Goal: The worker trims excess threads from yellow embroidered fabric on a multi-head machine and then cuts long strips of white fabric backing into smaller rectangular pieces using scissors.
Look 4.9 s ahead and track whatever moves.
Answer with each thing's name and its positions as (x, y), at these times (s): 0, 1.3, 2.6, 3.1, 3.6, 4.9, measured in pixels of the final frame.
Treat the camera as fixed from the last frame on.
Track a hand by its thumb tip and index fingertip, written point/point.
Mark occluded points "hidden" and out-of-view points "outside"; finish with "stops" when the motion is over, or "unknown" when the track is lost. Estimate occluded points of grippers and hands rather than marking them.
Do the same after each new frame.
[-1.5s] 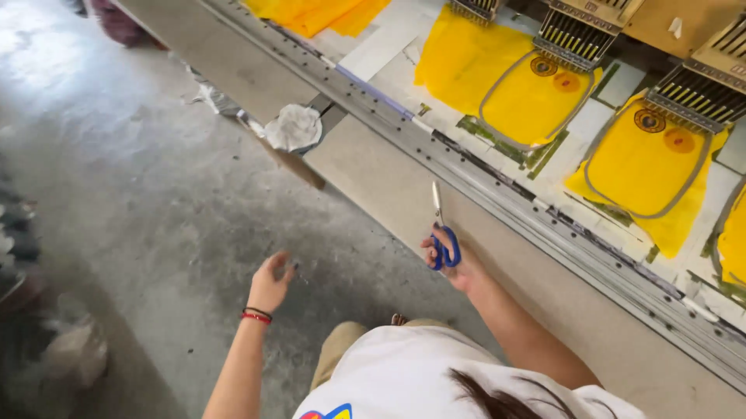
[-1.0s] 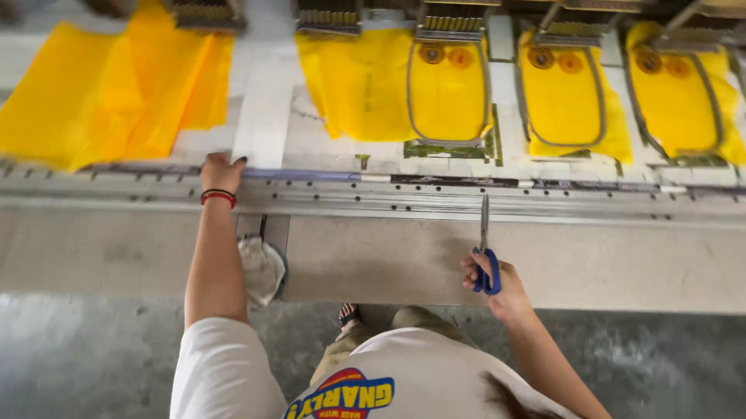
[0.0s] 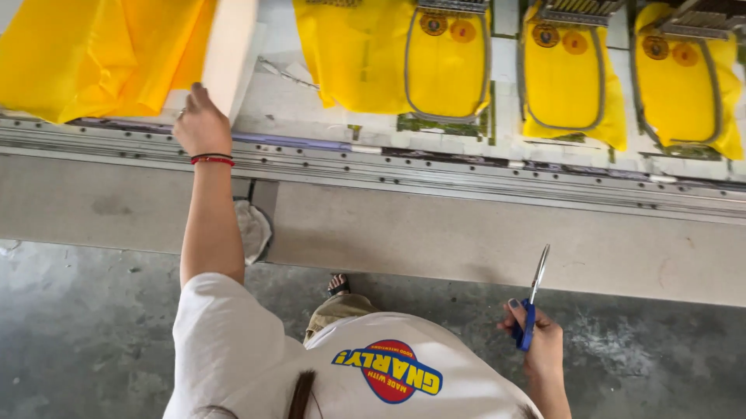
blue-handled scissors: (528, 307) outside outside outside outside outside
white rectangular backing piece: (230, 56) outside outside outside outside outside
left hand: (198, 100)/(197, 89) outside outside outside outside outside
right hand: (510, 302)/(507, 312) outside outside outside outside outside

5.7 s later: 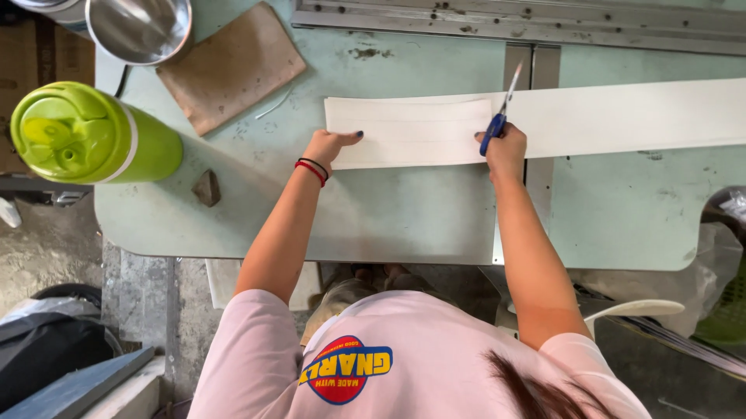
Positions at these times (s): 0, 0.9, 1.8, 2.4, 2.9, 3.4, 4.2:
blue-handled scissors: (500, 116) (475, 219) (472, 241) (479, 268) (474, 250) (464, 246) (465, 228)
white rectangular backing piece: (408, 132) (374, 153) (316, 68) (323, 77) stops
long white backing strip: (571, 121) (582, 135) (563, 157) (578, 173) (563, 166) (544, 167) (544, 165)
left hand: (368, 136)/(352, 135) (334, 161)/(322, 154) (251, 69)/(205, 46) (443, 174)/(436, 166) (428, 171)/(431, 165) (427, 175)/(428, 168) (427, 184)/(425, 175)
right hand: (475, 132)/(485, 131) (470, 210)/(461, 235) (458, 240)/(458, 260) (465, 270)/(464, 287) (454, 252)/(456, 272) (449, 252)/(457, 275) (447, 233)/(452, 252)

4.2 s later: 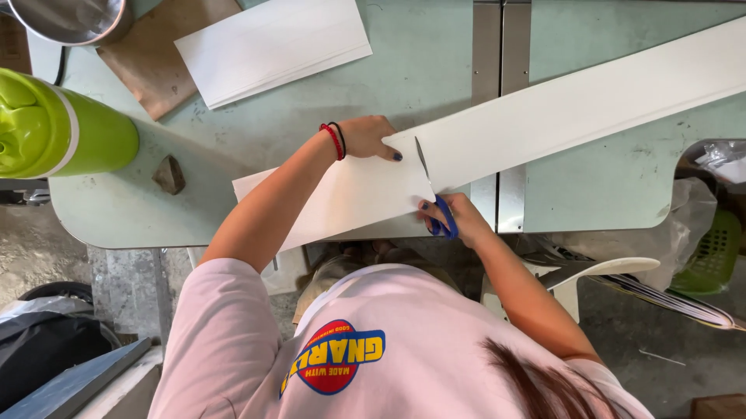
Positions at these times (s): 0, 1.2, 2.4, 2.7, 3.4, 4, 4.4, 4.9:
blue-handled scissors: (435, 198) (450, 226) (610, 109) (515, 64) (561, 74) (565, 95) (564, 102) (552, 118)
long white backing strip: (513, 128) (588, 100) (669, 92) (629, 97) (621, 94) (634, 97) (650, 103) (639, 122)
stack of cut white backing pieces: hidden (276, 52) (297, 60) stops
white rectangular backing sheet: hidden hidden (470, 123) (450, 125) (473, 112) (481, 140) (485, 141) (472, 152)
left hand: (396, 156)/(395, 147) outside (469, 143)/(460, 115) (395, 145)/(362, 149) (424, 95)/(416, 96) (435, 135)/(403, 133) (450, 141)/(438, 129) (445, 154)/(436, 126)
right hand: (417, 204)/(424, 223) (439, 234)/(437, 242) (574, 126)/(602, 115) (508, 81)/(521, 57) (547, 93)/(571, 86) (554, 111)/(573, 103) (553, 118)/(574, 111) (537, 134)/(559, 128)

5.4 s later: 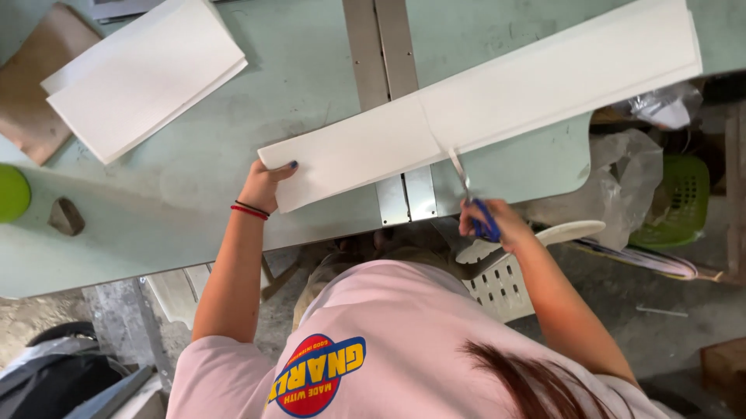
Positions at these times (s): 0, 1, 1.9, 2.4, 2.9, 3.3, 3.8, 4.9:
blue-handled scissors: (471, 200) (448, 197) (426, 196) (423, 188) (415, 179) (402, 175) (410, 164) (520, 190)
long white backing strip: (490, 102) (484, 102) (462, 123) (462, 127) (454, 130) (450, 137) (523, 116) (523, 116)
white rectangular backing sheet: (350, 154) (346, 154) (320, 169) (319, 174) (312, 181) (304, 189) (250, 145) (303, 17)
bundle of cut white backing pieces: hidden hidden hidden hidden hidden (309, 192) (258, 147) (141, 60)
left hand: (303, 167)/(296, 148) (298, 169)/(292, 152) (271, 185)/(268, 168) (268, 189)/(265, 171) (262, 199)/(259, 179) (256, 207)/(254, 188) (201, 184)/(188, 166) (204, 74)/(173, 47)
right hand: (460, 205)/(461, 220) (435, 194)/(440, 218) (413, 196)/(418, 220) (413, 182)/(411, 209) (402, 167)/(399, 202) (389, 172)/(398, 196) (396, 162)/(403, 184) (495, 192)/(496, 193)

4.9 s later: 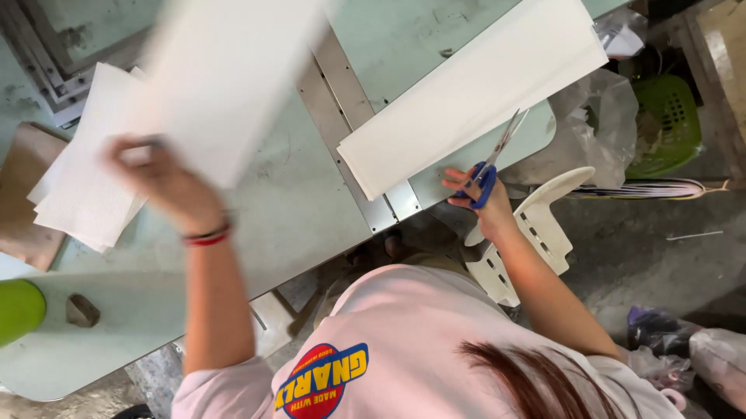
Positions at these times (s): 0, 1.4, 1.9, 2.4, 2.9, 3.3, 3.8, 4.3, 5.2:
blue-handled scissors: (487, 168) (452, 97) (416, 118) (425, 185) (441, 188) (433, 186) (426, 187) (423, 183) (409, 186)
long white backing strip: (476, 95) (410, 30) (390, 28) (405, 98) (391, 125) (388, 129) (389, 135) (386, 140) (406, 142)
white rectangular backing sheet: (233, 76) (383, 96) (370, 99) (357, 145) (328, 174) (322, 178) (321, 178) (317, 183) (319, 201)
left hand: (160, 153)/(124, 139) (377, 121)/(349, 86) (366, 137)/(343, 104) (318, 178)/(315, 165) (282, 206)/(285, 190) (271, 206)/(276, 190) (269, 205)/(276, 190) (267, 212)/(274, 200) (266, 240)/(272, 237)
right hand: (462, 177)/(467, 176) (394, 123)/(429, 73) (373, 135)/(398, 97) (413, 184)/(413, 199) (431, 197)/(438, 210) (427, 192)/(433, 209) (423, 190)/(424, 212) (415, 191)/(423, 206) (396, 201)/(409, 209)

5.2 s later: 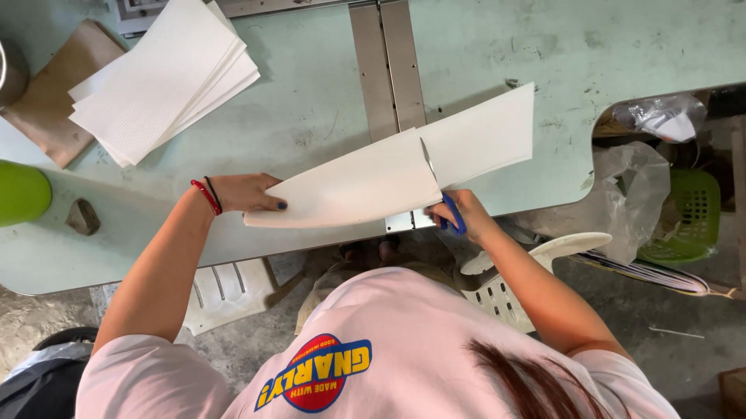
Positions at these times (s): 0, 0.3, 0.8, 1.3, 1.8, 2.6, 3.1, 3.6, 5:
blue-handled scissors: (442, 196) (437, 191) (428, 184) (412, 200) (399, 185) (358, 193) (375, 185) (375, 185) hidden
long white backing strip: (449, 154) (464, 145) (461, 141) (461, 141) (461, 141) (461, 141) (461, 141) hidden hidden
stack of cut white backing pieces: (167, 88) (167, 88) (167, 88) (167, 88) (195, 127) (236, 182) (236, 182) (236, 182) hidden
white rectangular backing sheet: (347, 184) (346, 193) (336, 191) (152, 78) hidden hidden hidden hidden hidden
left hand: (287, 204)/(292, 205) (287, 216)/(289, 218) (277, 208)/(283, 203) (121, 99)/(73, 53) (211, 111)/(180, 78) (210, 258)/(189, 250) outside unknown
right hand: (423, 207)/(433, 219) (422, 203)/(429, 211) (420, 194)/(428, 202) (402, 211)/(411, 220) (403, 206)/(417, 197) (352, 188)/(362, 180) (271, 330)/(279, 319) outside outside

